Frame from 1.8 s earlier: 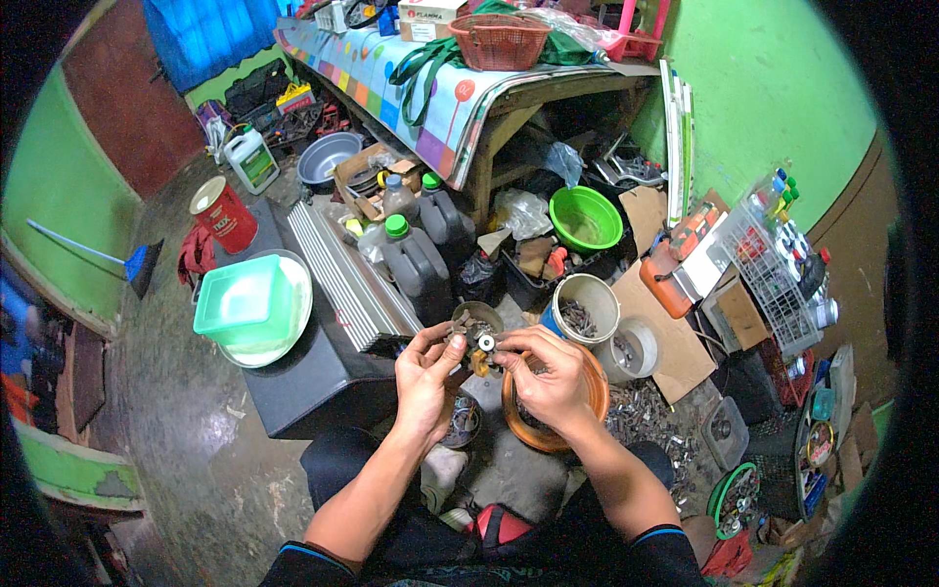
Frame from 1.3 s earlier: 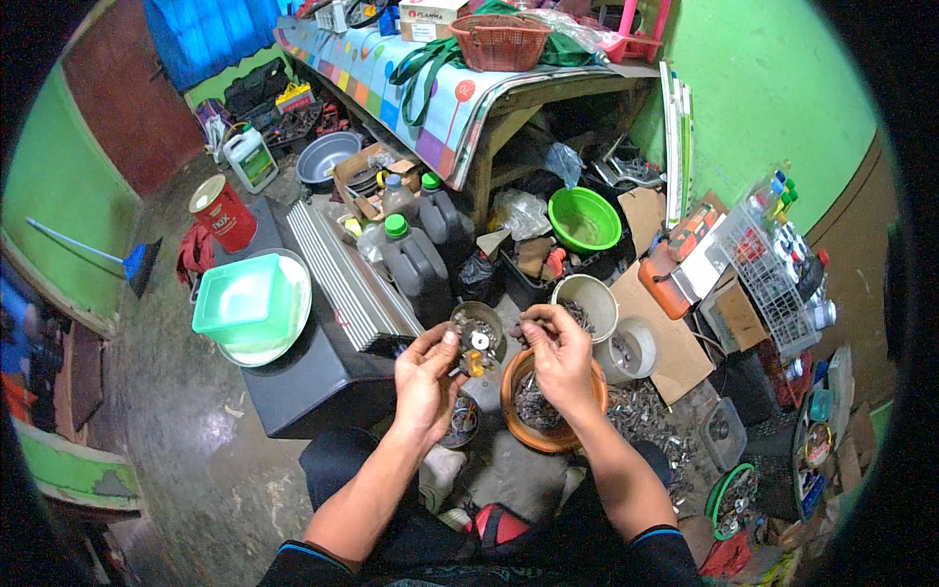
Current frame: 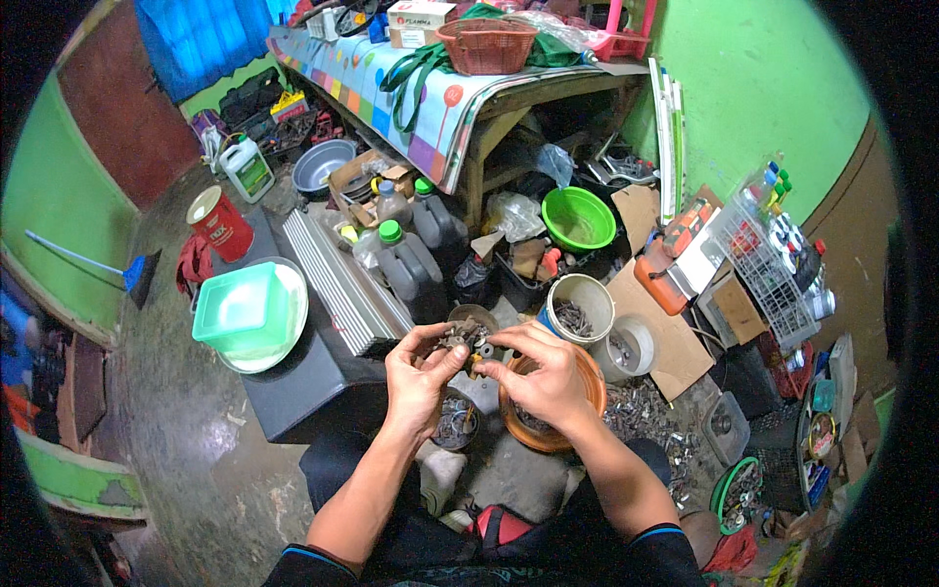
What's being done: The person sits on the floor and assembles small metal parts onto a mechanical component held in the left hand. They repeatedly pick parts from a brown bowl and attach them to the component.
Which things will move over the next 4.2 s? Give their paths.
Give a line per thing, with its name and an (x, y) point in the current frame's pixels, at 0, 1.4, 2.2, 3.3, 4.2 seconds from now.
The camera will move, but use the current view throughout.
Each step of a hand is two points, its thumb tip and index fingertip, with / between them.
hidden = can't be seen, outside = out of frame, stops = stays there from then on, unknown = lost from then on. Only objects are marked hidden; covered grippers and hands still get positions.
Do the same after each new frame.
metal mechanical component with yellow piece: (465, 343) (435, 337) (458, 340) (451, 344) (460, 354)
left hand: (465, 348)/(453, 328) (414, 323)/(419, 318) (450, 344)/(434, 331) (424, 330)/(431, 324) (443, 336)/(444, 333)
right hand: (484, 367)/(496, 343) (492, 346)/(500, 321) (477, 357)/(484, 346) (477, 363)/(482, 350) (490, 367)/(487, 352)

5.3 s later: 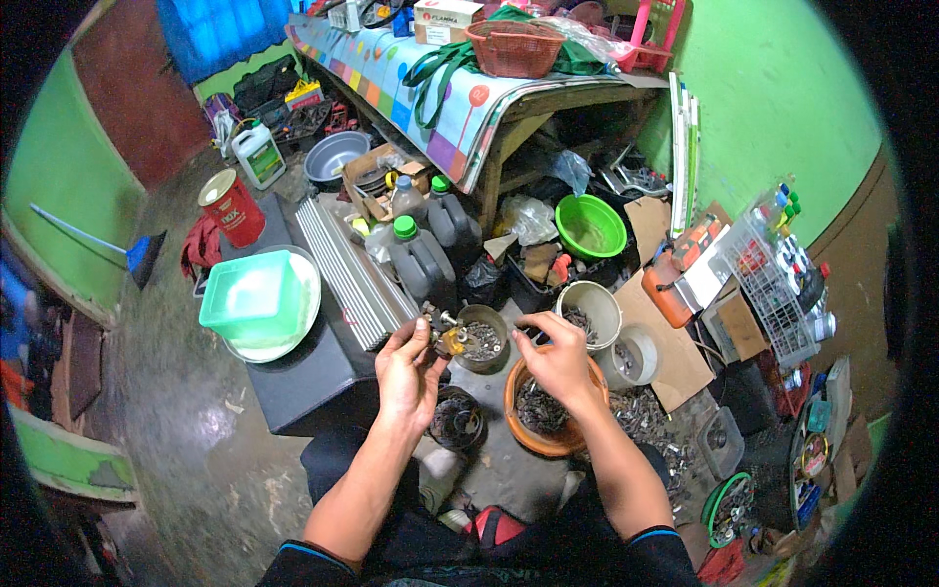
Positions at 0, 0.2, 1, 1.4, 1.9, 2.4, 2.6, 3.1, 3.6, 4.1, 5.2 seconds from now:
metal mechanical component with yellow piece: (446, 333) (472, 345) (472, 348) (476, 348) (478, 349) (437, 327) (446, 332) (476, 346) (480, 354) (437, 330) (485, 347)
left hand: (420, 320)/(430, 316) (444, 326)/(449, 325) (450, 332)/(452, 330) (453, 332)/(452, 330) (449, 334)/(461, 333) (407, 316)/(426, 315) (417, 320)/(431, 317) (460, 340)/(453, 329) (458, 337)/(459, 332) (409, 317)/(424, 314) (488, 348)/(479, 329)
right hand: (515, 341)/(522, 321) (492, 373)/(499, 332) (493, 369)/(498, 352) (501, 359)/(505, 349) (526, 341)/(524, 337) (509, 363)/(510, 350) (510, 327)/(514, 315) (495, 351)/(500, 341) (509, 350)/(506, 346) (507, 370)/(507, 363) (502, 355)/(508, 340)

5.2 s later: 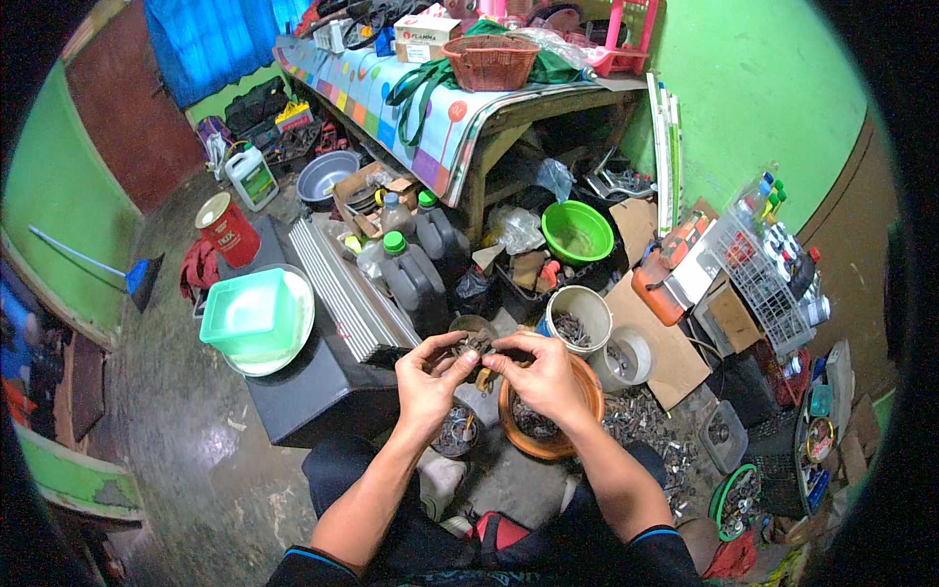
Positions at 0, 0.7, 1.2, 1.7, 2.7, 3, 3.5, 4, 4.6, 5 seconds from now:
metal mechanical component with yellow piece: (471, 354) (433, 343) (436, 345) (459, 354) (460, 354) (449, 350) (460, 356) (445, 350) stops
small grey metal part: hidden hidden hidden hidden (475, 368) (464, 361) (479, 367) (523, 360) (558, 407) (553, 410)
left hand: (474, 353)/(465, 336) (411, 326)/(418, 323) (414, 328)/(421, 327) (436, 333)/(441, 327) (434, 333)/(445, 329) (421, 331)/(436, 330) (433, 333)/(447, 332) (427, 331)/(428, 331) stops
right hand: (487, 360)/(494, 346) (508, 379)/(511, 369) (507, 342)/(508, 333) (518, 347)/(509, 338) (512, 381)/(515, 372) (505, 350)/(509, 329) (484, 370)/(488, 357) (525, 349)/(522, 346) (560, 416)/(553, 402) (552, 409)/(548, 396)

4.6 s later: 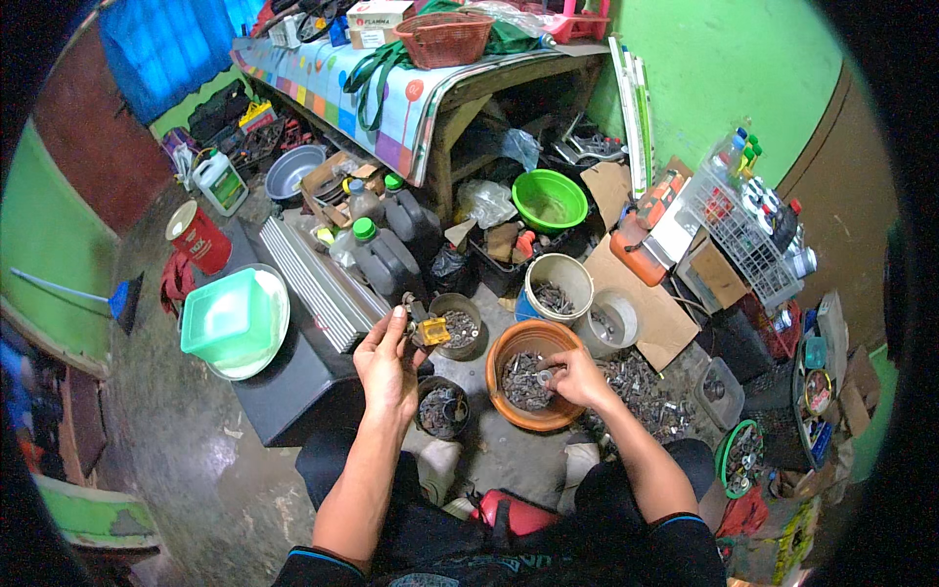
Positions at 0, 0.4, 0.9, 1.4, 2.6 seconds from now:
metal mechanical component with yellow piece: (425, 327) (426, 329) (429, 328) (430, 327) (477, 348)
left hand: (398, 312)/(404, 311) (400, 313)/(406, 311) (401, 311)/(408, 311) (403, 311)/(410, 310) (482, 347)/(475, 332)
right hand: (549, 385)/(540, 372) (539, 379)/(534, 366) (526, 402)/(526, 398) (508, 370)/(510, 364) (523, 365)/(523, 336)

